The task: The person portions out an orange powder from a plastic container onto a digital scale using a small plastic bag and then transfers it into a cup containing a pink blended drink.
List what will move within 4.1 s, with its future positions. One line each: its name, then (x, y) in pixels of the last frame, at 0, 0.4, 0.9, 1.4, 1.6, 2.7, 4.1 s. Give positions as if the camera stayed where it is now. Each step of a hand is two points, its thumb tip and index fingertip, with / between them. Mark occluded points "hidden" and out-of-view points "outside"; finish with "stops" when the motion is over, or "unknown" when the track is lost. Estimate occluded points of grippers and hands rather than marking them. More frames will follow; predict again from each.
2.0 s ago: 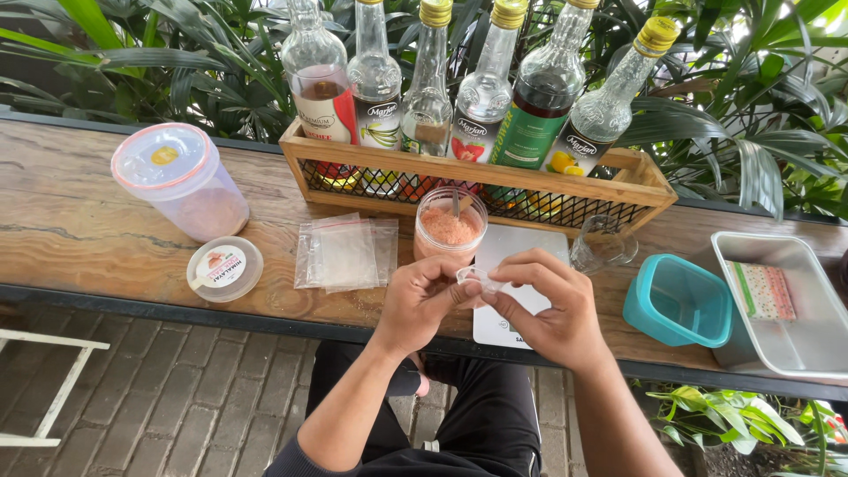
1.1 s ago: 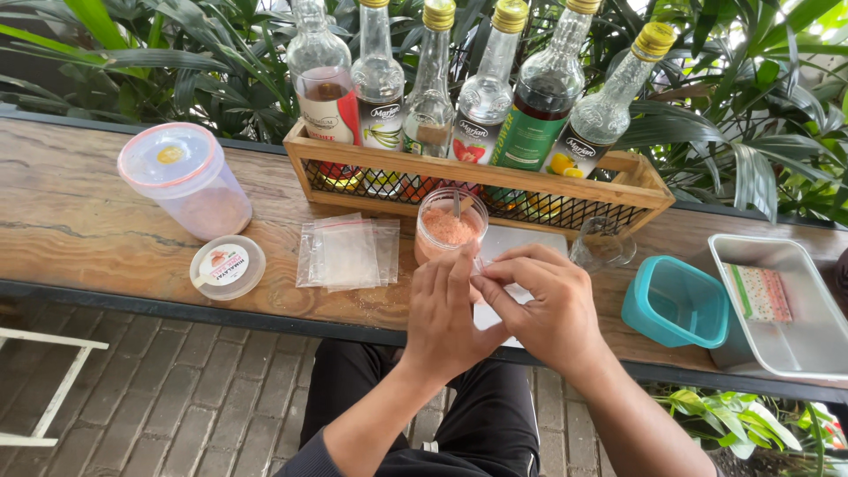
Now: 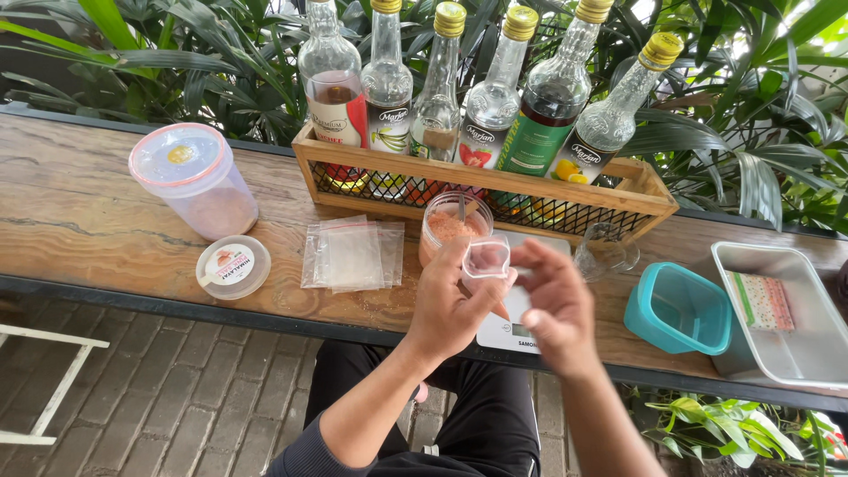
small clear zip bag: (486, 264) (488, 255) (505, 230) (494, 217) (492, 213) (468, 198) (472, 206)
left hand: (507, 276)/(495, 265) (518, 266)/(506, 243) (486, 262)/(452, 217) (398, 256)/(388, 245) (399, 258)/(389, 247) (393, 260)/(386, 253) (392, 262)/(386, 255)
right hand: (520, 319)/(527, 241) (503, 299)/(501, 262) (534, 239)/(522, 221) (511, 204)/(511, 205) (508, 198)/(509, 210) (464, 181)/(470, 187) (467, 179)/(472, 191)

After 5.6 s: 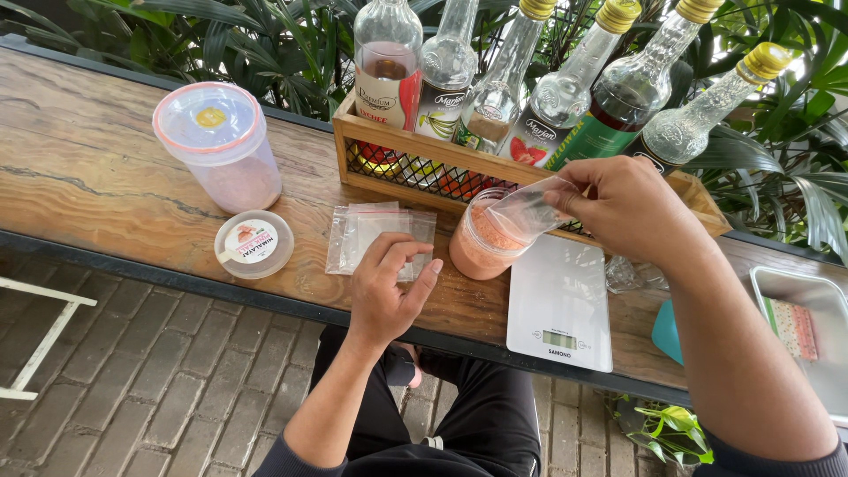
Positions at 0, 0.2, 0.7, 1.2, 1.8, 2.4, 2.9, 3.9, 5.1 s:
small clear zip bag: (529, 211) (522, 200) (525, 208) (522, 208) (528, 210) (521, 208) (527, 198) (535, 213) (418, 252)
left hand: (437, 257)/(430, 250) (435, 260)/(427, 251) (434, 261)/(428, 251) (434, 261)/(426, 251) (434, 261)/(426, 251) (435, 257)/(428, 250) (435, 261)/(428, 252) (434, 261)/(427, 252) (404, 263)/(407, 238)
right hand: (553, 194)/(551, 202) (549, 184)/(556, 211) (556, 189)/(563, 217) (552, 192)/(552, 200) (560, 200)/(556, 201) (548, 200)/(544, 198) (562, 198)/(551, 195) (573, 209)/(555, 201) (423, 286)/(444, 270)

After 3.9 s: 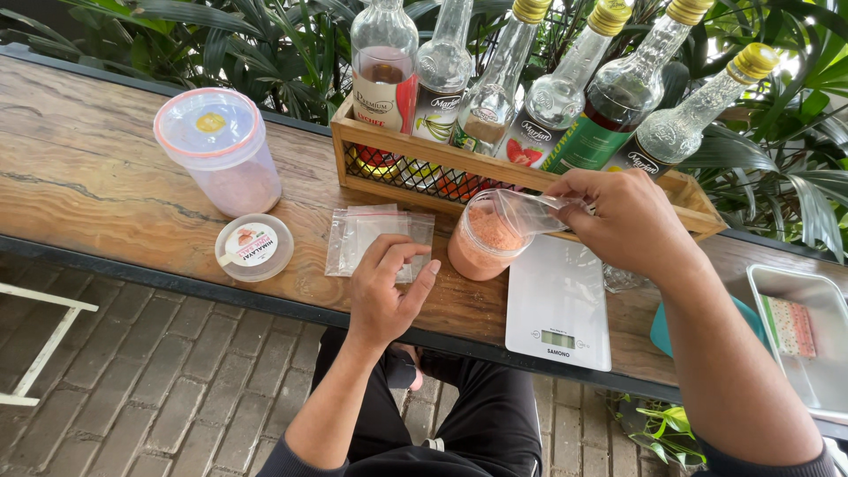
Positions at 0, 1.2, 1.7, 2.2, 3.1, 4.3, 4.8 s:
small clear zip bag: (533, 213) (417, 254) (402, 246) stops
left hand: (433, 262)/(425, 252) (403, 263)/(405, 239) (398, 260)/(402, 227) (399, 262)/(390, 241) (402, 260)/(393, 231) (486, 299)/(480, 300) (399, 253)/(393, 244)
right hand: (570, 209)/(552, 202) (422, 286)/(443, 270) (404, 289)/(411, 275) (405, 290)/(415, 269) (405, 285)/(411, 272) (594, 369)/(593, 355) (480, 322)/(474, 312)

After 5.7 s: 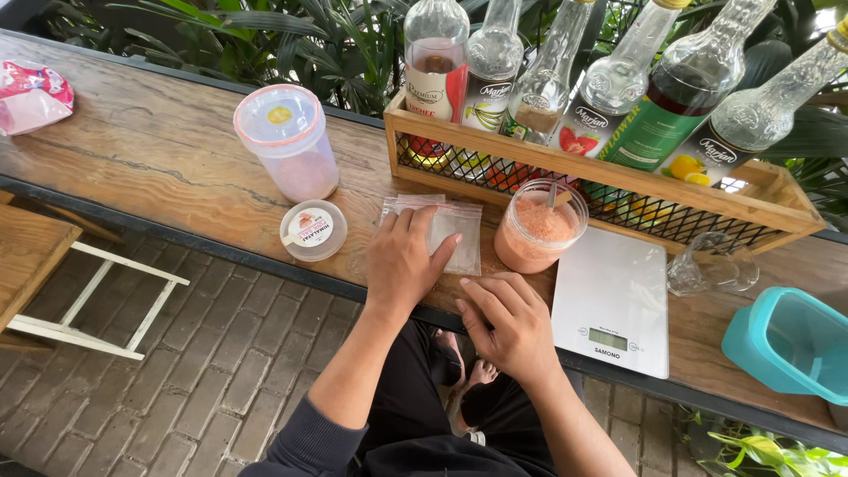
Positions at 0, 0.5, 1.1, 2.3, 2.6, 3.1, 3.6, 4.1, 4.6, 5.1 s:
small clear zip bag: (454, 237) (454, 237) (454, 244) (485, 272) (503, 255) (491, 255) (503, 245) (499, 239) (500, 241) (476, 229)
left hand: (461, 235)/(433, 207) (452, 241)/(432, 201) (445, 233)/(449, 225) (490, 263)/(484, 260) (501, 227)/(506, 235) (515, 250)/(498, 241) (527, 243)/(520, 228) (527, 252)/(512, 194) (528, 261)/(513, 202) (511, 241)/(487, 192)
right hand: (461, 299)/(460, 284) (461, 294)/(459, 280) (465, 299)/(462, 289) (509, 261)/(521, 236) (523, 242)/(538, 230) (513, 259)/(523, 234) (516, 253)/(525, 246) (507, 240)/(509, 236) (503, 279)/(496, 233) (569, 193)/(577, 179)

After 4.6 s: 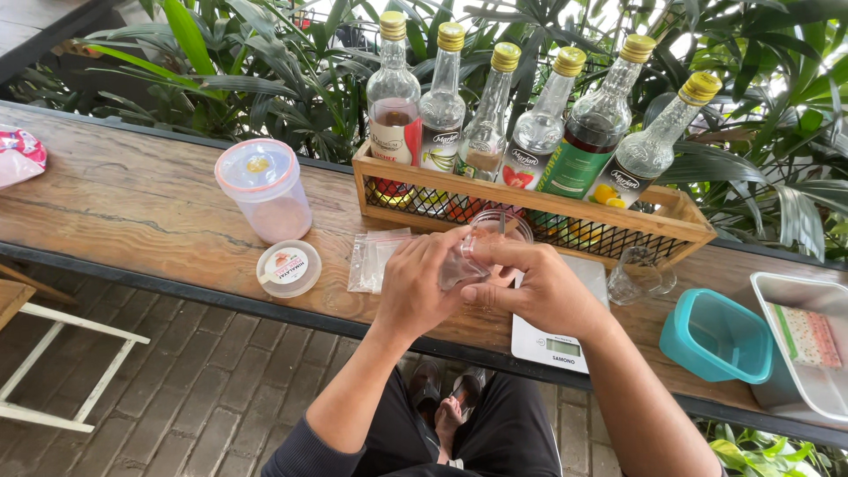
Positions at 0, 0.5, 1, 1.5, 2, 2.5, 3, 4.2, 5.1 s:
small clear zip bag: (461, 264) (440, 256) (440, 259) (440, 254) (445, 254) (452, 248) (462, 244) (462, 243) (470, 242)
small metal spoon: (504, 223) (504, 223) (503, 220) (498, 229) (514, 235) (532, 231) (531, 217) (517, 238) (500, 229)
left hand: (484, 277)/(468, 228) (470, 262)/(446, 223) (467, 264)/(443, 229) (467, 260)/(442, 225) (472, 259)/(448, 225) (474, 262)/(457, 224) (484, 255)/(465, 218) (481, 251)/(467, 216) (486, 253)/(474, 216)
right hand: (464, 294)/(456, 255) (516, 220)/(522, 209) (505, 218)/(516, 214) (498, 238)/(505, 233) (518, 216)/(525, 213) (546, 211)/(549, 212) (562, 187)/(566, 188) (522, 224)/(532, 221) (516, 206)/(522, 205)

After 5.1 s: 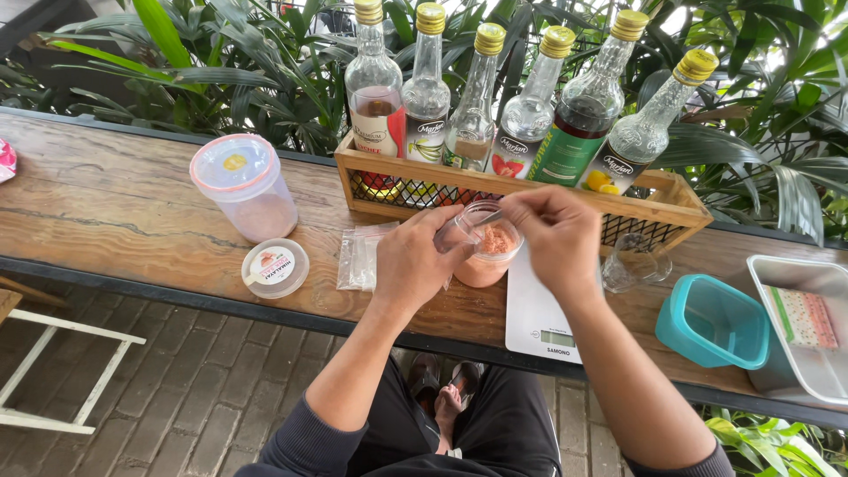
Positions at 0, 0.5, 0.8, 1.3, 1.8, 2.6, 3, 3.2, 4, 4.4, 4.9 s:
small clear zip bag: (456, 235) (454, 233) (455, 234) (453, 234) (462, 230) (461, 233) (457, 234) (459, 234) (461, 236) (462, 236) (489, 272)
small metal spoon: (485, 221) (517, 206) (501, 239) (526, 213) (485, 221) (494, 240) (526, 216) (530, 204) (511, 219) (499, 236) (508, 230)
left hand: (473, 245)/(460, 208) (470, 239)/(454, 207) (473, 244)/(455, 209) (469, 244)/(455, 209) (476, 244)/(462, 208) (477, 246)/(461, 210) (477, 246)/(458, 209) (478, 247)/(461, 210) (476, 247)/(463, 211) (476, 249)/(458, 214) (516, 281)/(482, 248)
right hand: (502, 195)/(508, 194) (557, 191)/(565, 189) (503, 224)/(510, 221) (556, 190)/(561, 188) (500, 199)/(504, 199) (500, 223)/(503, 220) (552, 195)/(555, 193) (570, 180)/(573, 180) (536, 214)/(543, 209) (503, 218)/(516, 213) (494, 282)/(511, 261)

